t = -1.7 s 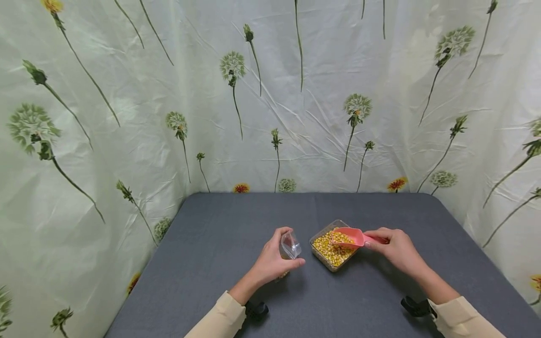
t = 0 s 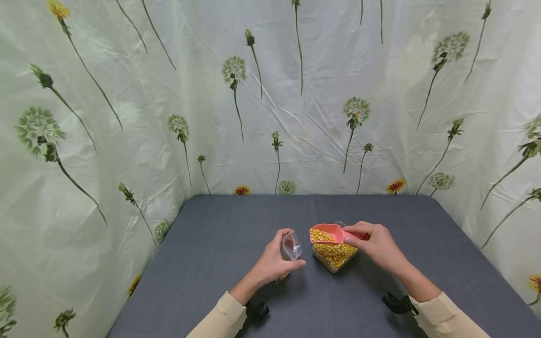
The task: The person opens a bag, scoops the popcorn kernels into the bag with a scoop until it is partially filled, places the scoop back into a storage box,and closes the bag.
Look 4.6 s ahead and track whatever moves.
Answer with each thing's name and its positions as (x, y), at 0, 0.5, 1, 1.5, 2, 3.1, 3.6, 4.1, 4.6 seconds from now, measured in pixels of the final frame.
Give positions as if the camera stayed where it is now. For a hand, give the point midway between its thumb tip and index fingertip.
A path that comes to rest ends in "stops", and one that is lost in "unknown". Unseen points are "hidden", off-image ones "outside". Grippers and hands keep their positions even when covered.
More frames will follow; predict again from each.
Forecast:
pink plastic scoop: (330, 234) (316, 238) (307, 241) (300, 243) (295, 244) (312, 236) (333, 235) (353, 232) (355, 233)
right hand: (341, 238) (326, 241) (317, 243) (310, 245) (304, 243) (324, 238) (345, 236) (362, 231) (366, 232)

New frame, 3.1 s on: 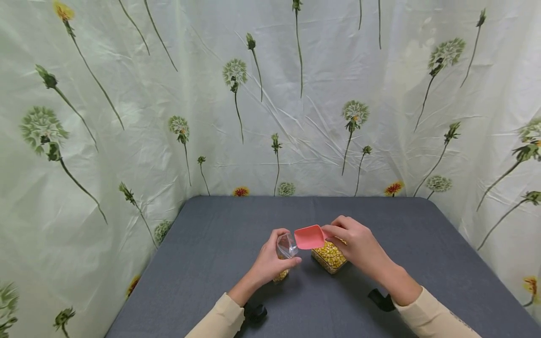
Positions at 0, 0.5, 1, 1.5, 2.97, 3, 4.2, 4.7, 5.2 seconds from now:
pink plastic scoop: (311, 237) (332, 235) (351, 233) (354, 234) (350, 243) (349, 243) (341, 236) (328, 235) (317, 238)
right hand: (323, 239) (343, 236) (360, 232) (364, 233) (359, 242) (359, 242) (354, 238) (341, 235) (331, 237)

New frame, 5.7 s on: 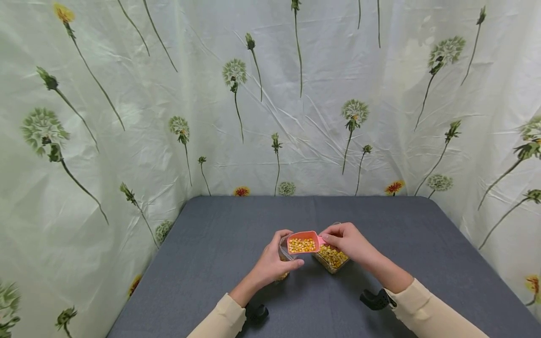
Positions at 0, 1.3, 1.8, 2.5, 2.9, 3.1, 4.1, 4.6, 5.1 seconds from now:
pink plastic scoop: (306, 242) (299, 241) (323, 235) (334, 246) (343, 243) (351, 236) stops
right hand: (319, 239) (310, 239) (335, 233) (344, 242) (352, 238) (359, 233) (358, 238) stops

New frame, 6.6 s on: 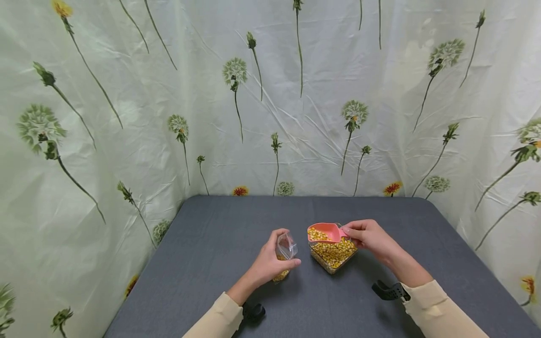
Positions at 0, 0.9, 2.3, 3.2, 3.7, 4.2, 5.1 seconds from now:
pink plastic scoop: (326, 233) (311, 236) (297, 243) (316, 233) (336, 251) (336, 253) (352, 238)
right hand: (341, 232) (324, 234) (307, 238) (327, 232) (342, 244) (343, 245) (359, 232)

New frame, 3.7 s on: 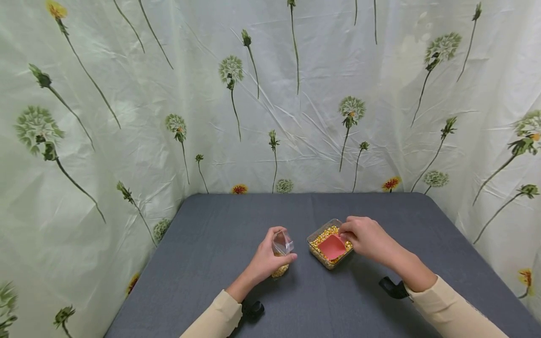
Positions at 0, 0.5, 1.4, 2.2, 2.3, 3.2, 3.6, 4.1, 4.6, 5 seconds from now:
pink plastic scoop: (333, 247) (334, 249) (350, 234) (347, 239) (348, 239) (346, 231) (341, 225) (333, 225) (322, 226) (311, 229)
right hand: (339, 240) (341, 242) (356, 228) (354, 235) (355, 236) (357, 231) (354, 227) (346, 225) (335, 223) (325, 228)

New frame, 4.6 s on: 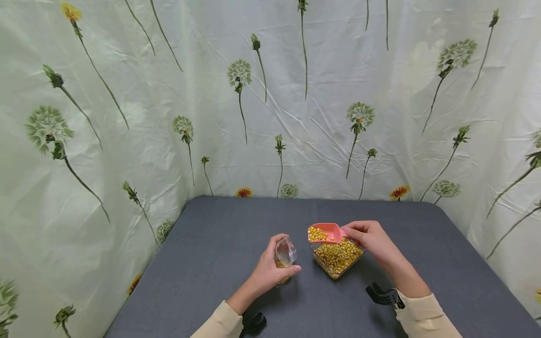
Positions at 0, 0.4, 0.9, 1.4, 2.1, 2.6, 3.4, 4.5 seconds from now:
pink plastic scoop: (327, 233) (316, 236) (303, 245) (298, 249) (295, 249) (297, 245) (340, 233) (351, 243)
right hand: (341, 231) (330, 235) (317, 242) (310, 246) (303, 250) (308, 246) (350, 231) (358, 239)

